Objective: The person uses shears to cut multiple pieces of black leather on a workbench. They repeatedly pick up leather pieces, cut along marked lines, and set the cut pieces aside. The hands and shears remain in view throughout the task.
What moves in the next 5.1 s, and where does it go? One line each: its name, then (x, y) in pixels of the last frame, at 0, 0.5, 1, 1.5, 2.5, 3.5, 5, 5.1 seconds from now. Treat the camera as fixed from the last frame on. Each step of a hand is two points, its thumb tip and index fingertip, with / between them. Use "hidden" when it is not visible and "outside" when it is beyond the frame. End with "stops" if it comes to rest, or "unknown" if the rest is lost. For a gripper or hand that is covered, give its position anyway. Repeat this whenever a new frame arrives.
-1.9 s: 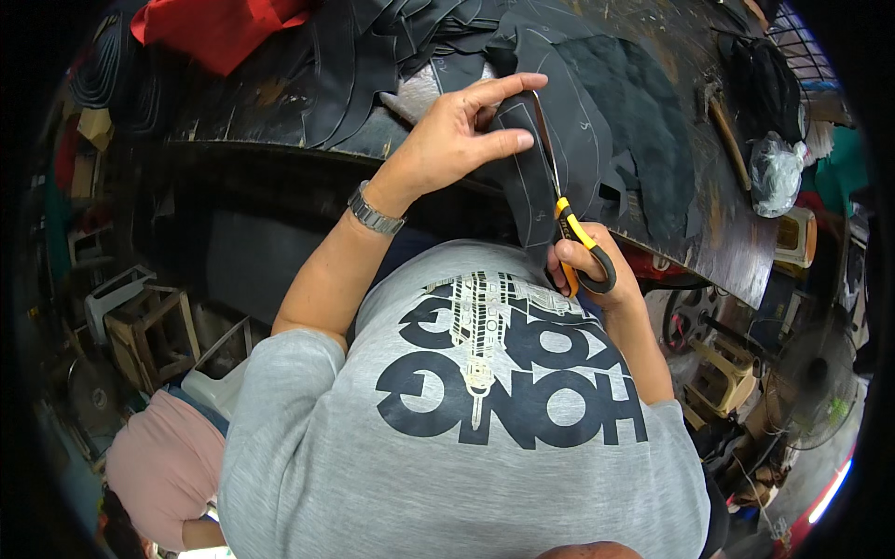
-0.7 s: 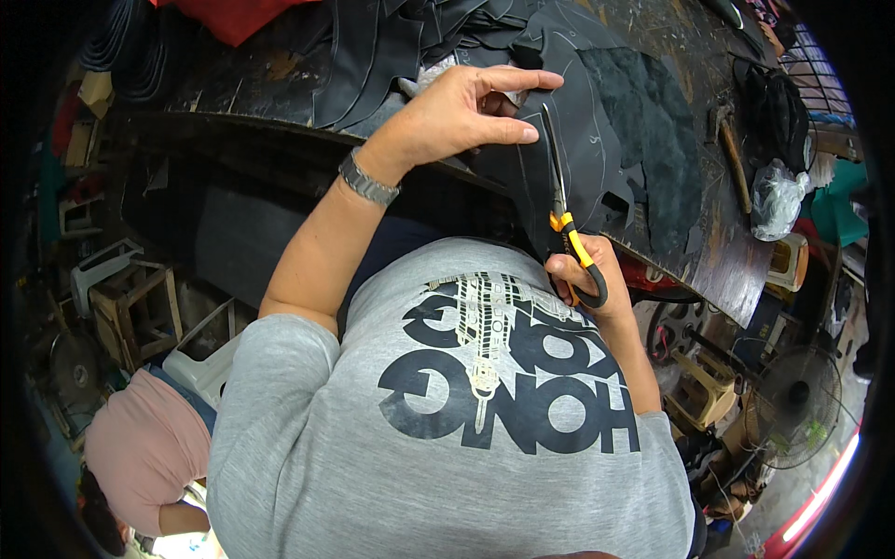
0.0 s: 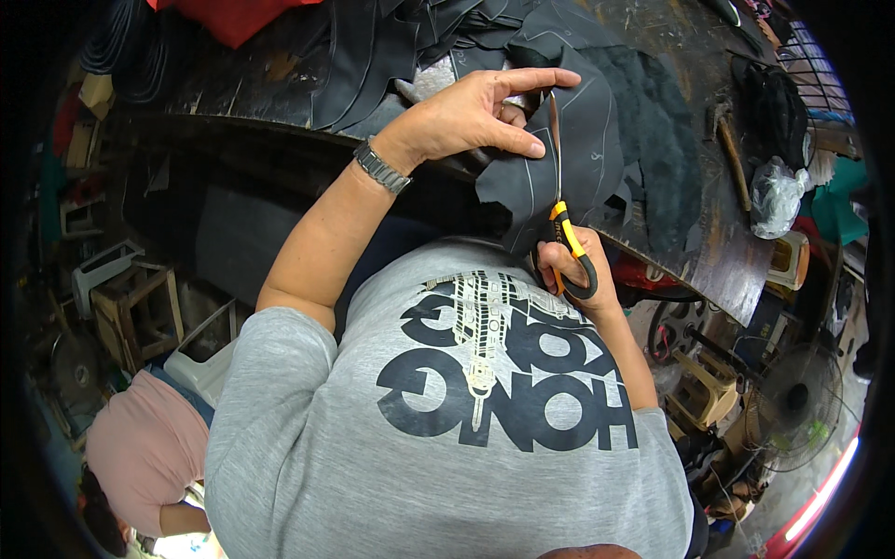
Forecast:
yellow and black shears: (561, 214) (584, 179) (569, 207) (606, 189) (580, 192) (583, 198) (578, 227) (578, 228)
large marked black leather piece: (566, 154) (571, 135) (584, 138) (595, 139) (568, 126) (570, 141) (588, 144) (588, 144)
left hand: (541, 161)/(572, 81) (539, 138)/(563, 47) (547, 120)/(563, 67) (574, 130)/(580, 55) (588, 119)/(591, 68) (586, 120)/(587, 75) (566, 166)/(598, 95) (566, 165)/(599, 93)
right hand: (535, 245)/(545, 260) (569, 201)/(563, 231) (552, 241)/(552, 256) (579, 222)/(573, 237) (551, 224)/(549, 228) (545, 226)/(550, 237) (564, 265)/(560, 268) (566, 267)/(560, 269)

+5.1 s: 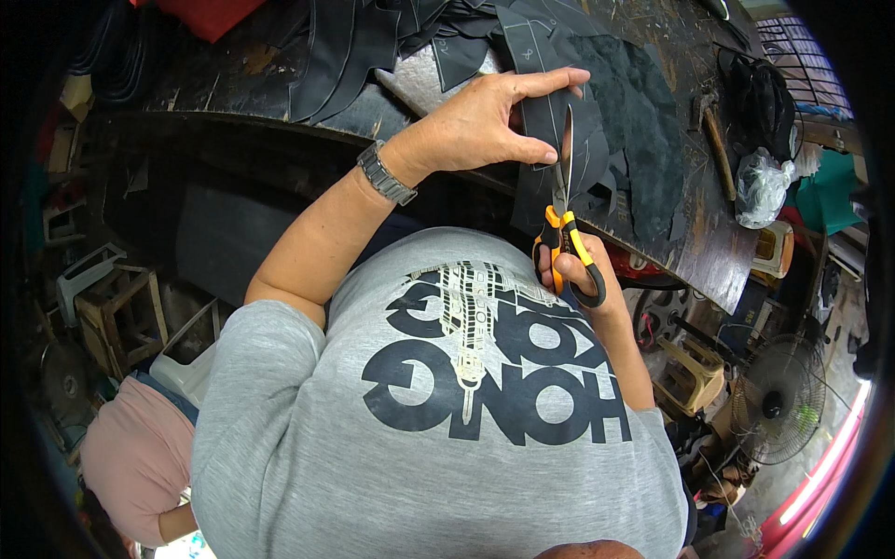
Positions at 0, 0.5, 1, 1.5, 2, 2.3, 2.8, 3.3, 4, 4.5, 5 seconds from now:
yellow and black shears: (562, 218) (546, 218) (543, 213) (524, 206) (653, 184) (713, 163) (696, 154) (683, 159) (553, 210) (551, 221) (537, 212)
large marked black leather piece: (573, 133) (570, 129) (577, 136) (560, 131) (551, 130) (550, 132) (551, 133) (549, 135) (559, 138) stops
left hand: (550, 154)/(584, 83) (547, 160)/(572, 78) (544, 151)/(567, 96) (530, 146)/(550, 88) (520, 117)/(520, 54) (527, 126)/(535, 71) (531, 121)/(541, 80) (530, 122)/(542, 80) (536, 112)/(546, 60) (548, 135)/(569, 83) (542, 143)/(560, 89)
right hand: (551, 258)/(544, 260) (531, 259)/(532, 262) (522, 245)/(520, 255) (506, 243)/(506, 253) (617, 199)/(610, 208) (694, 153)/(674, 162) (668, 144)/(657, 149) (649, 144)/(656, 154) (535, 253)/(536, 252) (537, 260)/(531, 263) (520, 247)/(515, 256)

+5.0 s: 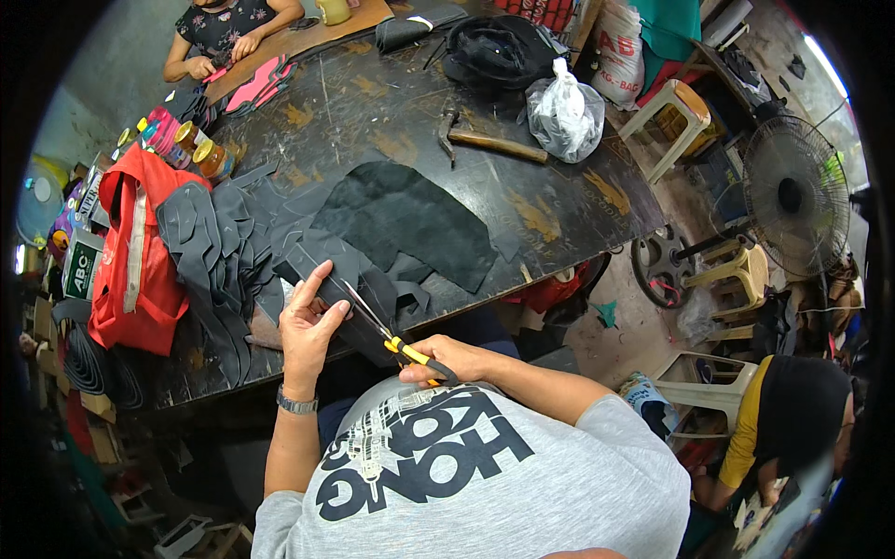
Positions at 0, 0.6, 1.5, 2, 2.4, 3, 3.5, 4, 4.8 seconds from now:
yellow and black shears: (394, 342) (403, 335) (412, 335) (415, 331) (412, 332) (407, 330) (408, 327) stops
left hand: (348, 305)/(330, 263) (362, 302)/(345, 251) (364, 309)/(339, 257) (359, 308)/(326, 254) (356, 308)/(322, 254) stops
right hand: (395, 375)/(412, 378) (404, 370)/(411, 373) (409, 373)/(425, 369) (411, 370)/(428, 366) (409, 372)/(427, 368) (403, 369)/(425, 367) stops

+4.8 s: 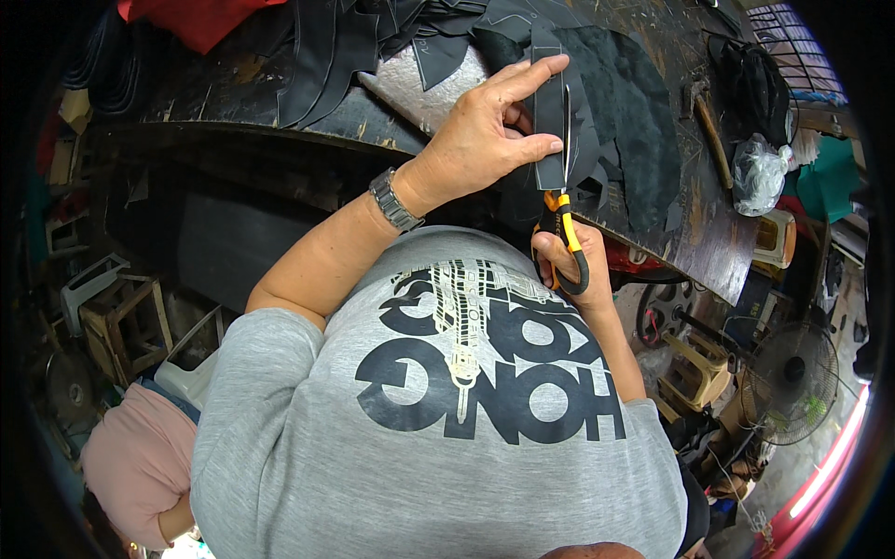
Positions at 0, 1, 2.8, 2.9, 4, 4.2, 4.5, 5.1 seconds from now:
yellow and black shears: (562, 203) (570, 194) (574, 221) (574, 221) (582, 206) (676, 181) (690, 176) (688, 172)
large marked black leather piece: (579, 126) (550, 127) stops
narrow black leather strip: (550, 116) (553, 130) (531, 158) (531, 158) (530, 143) (513, 117) outside hidden
left hand: (556, 150)/(565, 68) (554, 147)/(558, 73) (519, 160)/(544, 154) (520, 160)/(544, 155) (517, 150)/(540, 138) (509, 135)/(544, 98) outside outside
right hand: (528, 234)/(539, 247) (530, 224)/(537, 233) (571, 269)/(562, 265) (570, 268)/(562, 265) (552, 246)/(566, 250) (642, 196)/(639, 197) (663, 169)/(660, 172) (652, 166)/(654, 169)

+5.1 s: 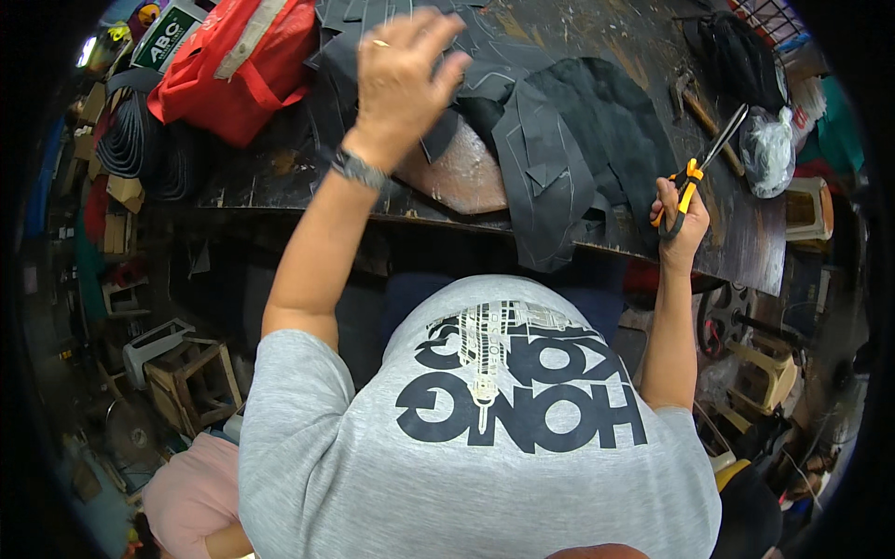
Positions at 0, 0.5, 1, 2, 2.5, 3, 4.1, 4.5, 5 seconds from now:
yellow and black shears: (692, 173) (691, 169) (691, 170) (568, 213) (570, 212) (571, 218) (588, 219) (578, 221) (577, 227)
large marked black leather piece: (543, 175) (551, 182) (541, 152) (492, 86) (498, 92) (488, 92) (499, 100) (509, 119) (513, 121)
left hand: (466, 60)/(462, 26) (533, 211)/(537, 136) (523, 179)/(543, 161) (548, 131)/(524, 68) (561, 151)/(536, 82) (560, 140)/(527, 74) (558, 171)/(540, 90) (550, 151)/(533, 88) (553, 157)/(523, 80)
right hand: (657, 178)/(662, 180) (656, 177)/(661, 178) (656, 177)/(661, 180) (547, 262)/(544, 254) (539, 254)/(547, 251) (535, 256)/(549, 262) (566, 259)/(573, 264) (561, 260)/(564, 265) (551, 267)/(565, 275)

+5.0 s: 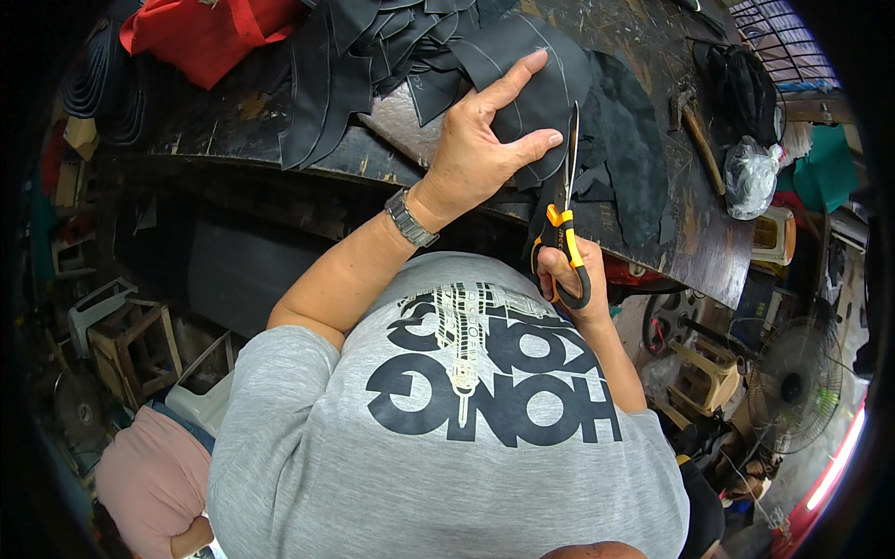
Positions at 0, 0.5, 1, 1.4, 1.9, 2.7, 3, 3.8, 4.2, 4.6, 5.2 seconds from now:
yellow and black shears: (564, 217) (571, 203) (564, 226) (567, 214) (559, 221) (558, 215) (564, 199) (573, 196) (568, 208) (565, 212) (572, 225)
large marked black leather piece: (531, 98) (538, 115) (528, 107) (529, 117) (523, 121) (521, 118) (527, 135) (528, 148) (527, 155) (523, 162) (523, 117)
left hand: (559, 143)/(546, 59) (563, 173)/(560, 91) (539, 120)/(534, 63) (551, 147)/(543, 59) (547, 148)/(535, 58) (530, 137)/(533, 78) (538, 157)/(536, 81) (537, 182)/(540, 102) (538, 184)/(541, 105) (534, 184)/(545, 123) (519, 85)/(543, 50)
right hand: (533, 254)/(543, 263) (553, 233)/(542, 241) (541, 260)/(549, 271) (550, 247)/(542, 255) (534, 251)/(539, 269) (530, 246)/(537, 262) (547, 230)/(538, 238) (542, 225)/(543, 235) (535, 235)/(544, 254) (538, 239)/(546, 260) (570, 250)/(556, 276)

